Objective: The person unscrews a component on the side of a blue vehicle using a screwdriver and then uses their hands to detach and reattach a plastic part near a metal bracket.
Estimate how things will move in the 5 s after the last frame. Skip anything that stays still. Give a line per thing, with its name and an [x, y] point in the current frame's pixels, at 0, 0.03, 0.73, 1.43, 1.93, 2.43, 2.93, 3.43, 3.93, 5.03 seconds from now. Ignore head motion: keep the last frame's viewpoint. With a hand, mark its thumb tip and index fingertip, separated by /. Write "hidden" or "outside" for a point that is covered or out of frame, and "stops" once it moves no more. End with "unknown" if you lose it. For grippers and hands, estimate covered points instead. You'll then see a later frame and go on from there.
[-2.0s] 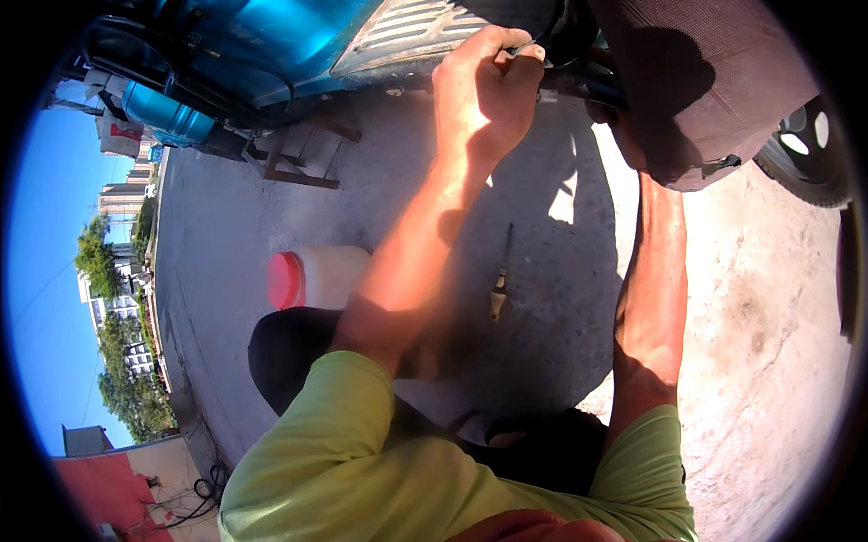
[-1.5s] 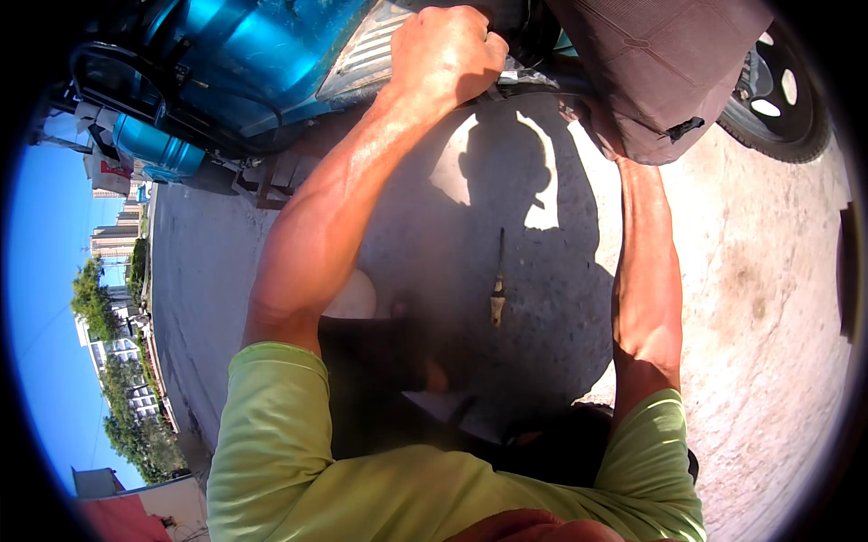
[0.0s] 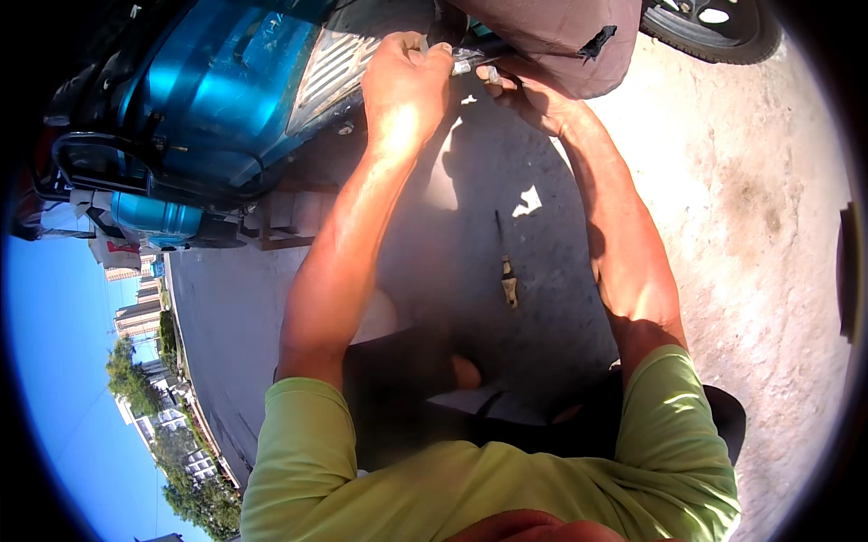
left hand: [441, 49]/[423, 56] [439, 51]/[423, 61] [434, 66]/[412, 56] [445, 109]/[407, 76] [414, 109]/[430, 75] [433, 117]/[410, 78] [416, 110]/[393, 63] [413, 107]/[394, 68] [448, 104]/[434, 61] [340, 114]/[336, 104]
right hand: [487, 56]/[481, 61] [487, 60]/[482, 65] [482, 70]/[468, 73] [481, 82]/[477, 60] [496, 61]/[492, 39] [482, 66]/[479, 45] [471, 67]/[465, 47] [465, 72]/[459, 52] [471, 78]/[463, 59] [448, 60]/[437, 42]

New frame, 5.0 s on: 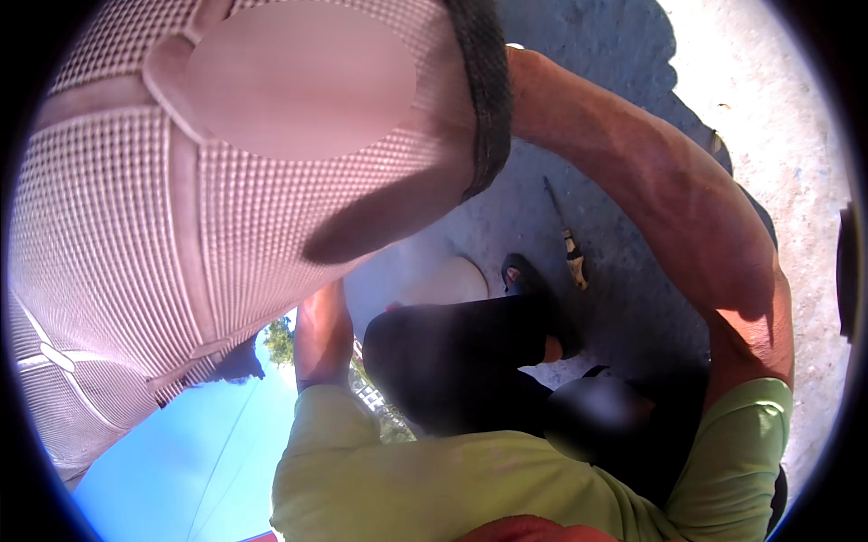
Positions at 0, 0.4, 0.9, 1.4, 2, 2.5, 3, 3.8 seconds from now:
left hand: [300, 190]/[288, 188] [304, 194]/[293, 191] [305, 186]/[296, 180] [304, 179]/[302, 169] [354, 177]/[314, 172] [341, 176]/[318, 166] [340, 195]/[318, 178] [350, 174]/[320, 164]
right hand: [328, 106]/[296, 99] [330, 107]/[306, 95] [364, 95]/[350, 71] [368, 95]/[355, 72] [353, 92]/[346, 70] [364, 103]/[356, 80] [370, 111]/[364, 86] [360, 124]/[342, 99]

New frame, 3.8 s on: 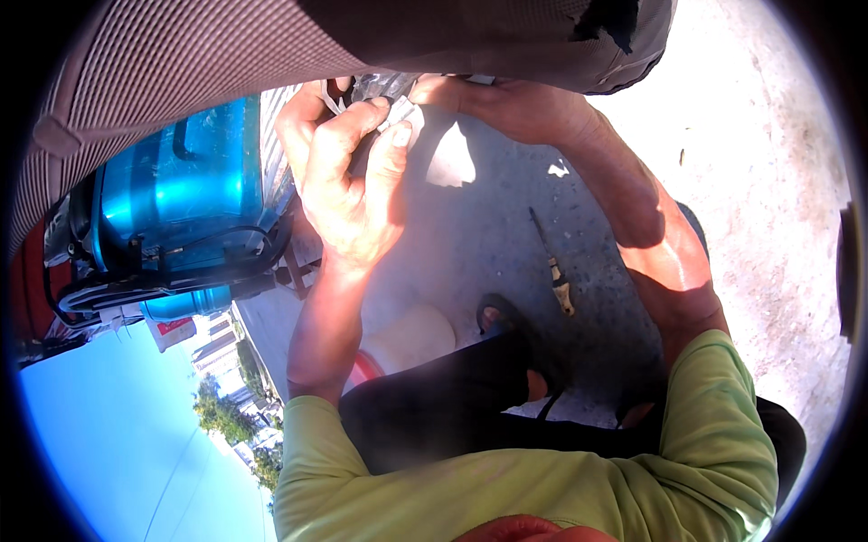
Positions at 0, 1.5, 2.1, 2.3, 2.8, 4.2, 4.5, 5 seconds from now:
metal hose clamp: [393, 111] [392, 105] [393, 89] [392, 86] [392, 99] [399, 79] [360, 83] [338, 100]
left hand: [409, 132]/[385, 109] [416, 130]/[386, 106] [421, 138]/[370, 75] [417, 138]/[359, 70] [400, 129]/[340, 42] [438, 100]/[342, 68] [411, 91]/[316, 59] [362, 103]/[294, 71]
right hand: [425, 90]/[410, 64] [419, 100]/[418, 62] [421, 98]/[426, 59] [431, 100]/[439, 58] [420, 119]/[432, 53] [463, 49]/[449, 63] [467, 42]/[459, 56] [455, 42]/[456, 54]

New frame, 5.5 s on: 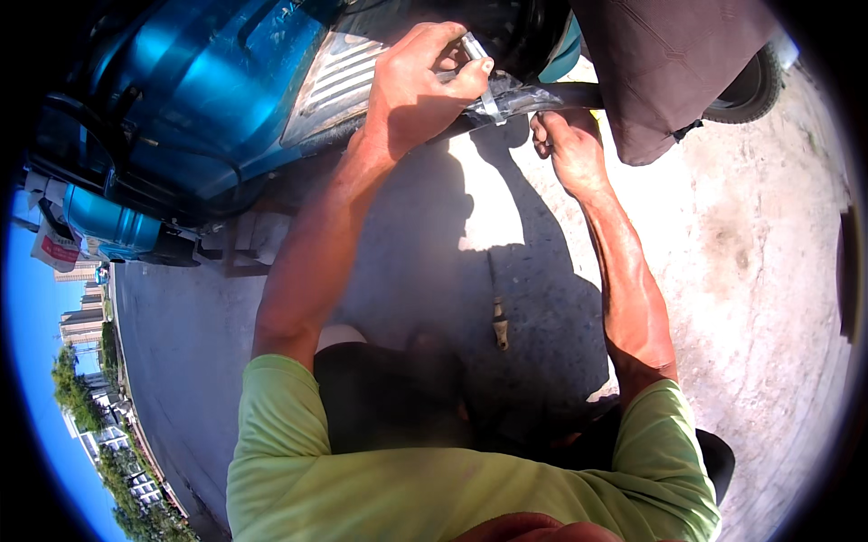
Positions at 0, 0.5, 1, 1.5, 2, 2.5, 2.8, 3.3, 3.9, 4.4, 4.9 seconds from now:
metal hose clamp: [481, 79] [491, 81] [489, 92] [488, 94] [514, 106] [507, 102] [489, 92] [488, 96] [476, 89] [482, 89] [489, 94]
left hand: [483, 67]/[464, 28] [496, 79]/[471, 38] [486, 64]/[474, 43] [482, 88]/[478, 50] [521, 112]/[501, 68] [498, 115]/[484, 61] [496, 100]/[479, 58] [483, 95]/[485, 70] [435, 21]/[445, 25] [469, 48]/[464, 39] [484, 75]/[481, 56]
right hand: [543, 113]/[538, 140] [558, 119]/[558, 131] [551, 113]/[549, 131] [558, 112]/[561, 132] [539, 115]/[529, 146] [540, 132]/[508, 131] [509, 120]/[505, 132] [503, 117]/[514, 90] [504, 107]/[502, 109] [512, 107]/[511, 90] [518, 113]/[509, 93]

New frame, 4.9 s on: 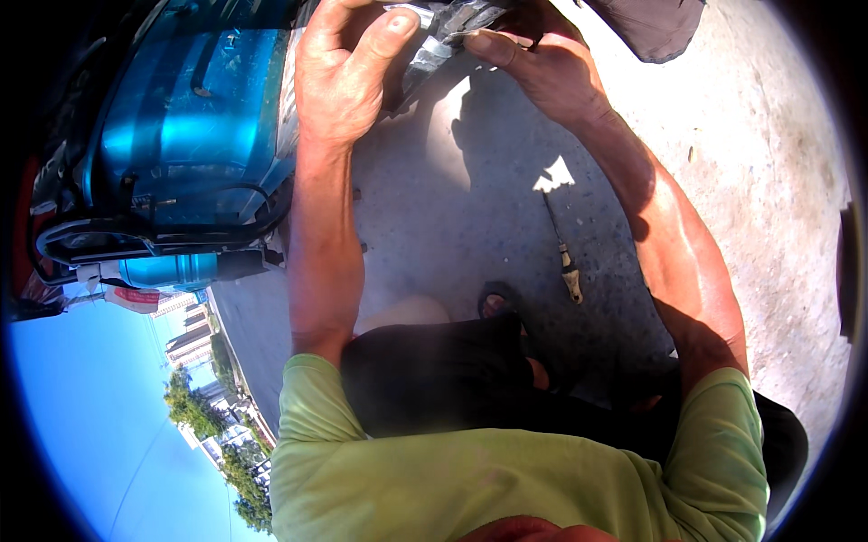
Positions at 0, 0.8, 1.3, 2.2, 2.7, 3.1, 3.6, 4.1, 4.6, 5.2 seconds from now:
left hand: [403, 12]/outside [408, 19]/outside [413, 20]/outside [408, 28]/[405, 9] [415, 46]/[401, 25] [438, 44]/[421, 25] [443, 41]/[423, 22] [434, 47]/[420, 27] stops
right hand: [470, 37]/[455, 16] [464, 31]/outside [457, 20]/[452, 13] [462, 28]/[474, 45] [446, 23]/[460, 33] [455, 32]/[463, 26] [473, 14]/[462, 7] [466, 27]/[477, 29] [465, 22]/[471, 29] [467, 26]/outside

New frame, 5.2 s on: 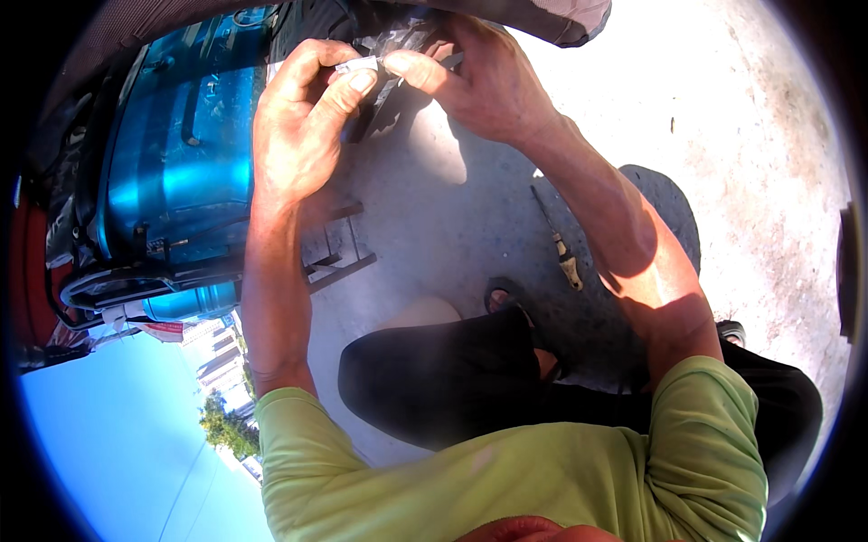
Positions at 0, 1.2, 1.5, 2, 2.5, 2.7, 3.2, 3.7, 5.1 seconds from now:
metal hose clamp: [365, 65] [369, 64] [375, 65] [388, 58] [386, 56] [389, 57] [386, 60] [387, 54] [410, 39]
yellow-handled screwdriver: [560, 248] [560, 248] [560, 248] [560, 248] [560, 248] [560, 248] [560, 248] [560, 248] [228, 146]
left hand: [372, 77]/[361, 65] [384, 80]/[371, 63] [382, 75]/[367, 67] [396, 73]/[377, 59] [373, 72]/[376, 57] [370, 70]/[375, 52] [367, 70]/[372, 53] [326, 74]/[318, 31] [133, 185]/[125, 140]
right hand: [403, 53]/[408, 18] [391, 45]/outside [417, 52]/[410, 4] [405, 60]/[409, 27] [395, 64]/[415, 31] [405, 58]/[416, 30] [399, 57]/[410, 24] [401, 58]/[425, 34] [419, 47]/[454, 19]

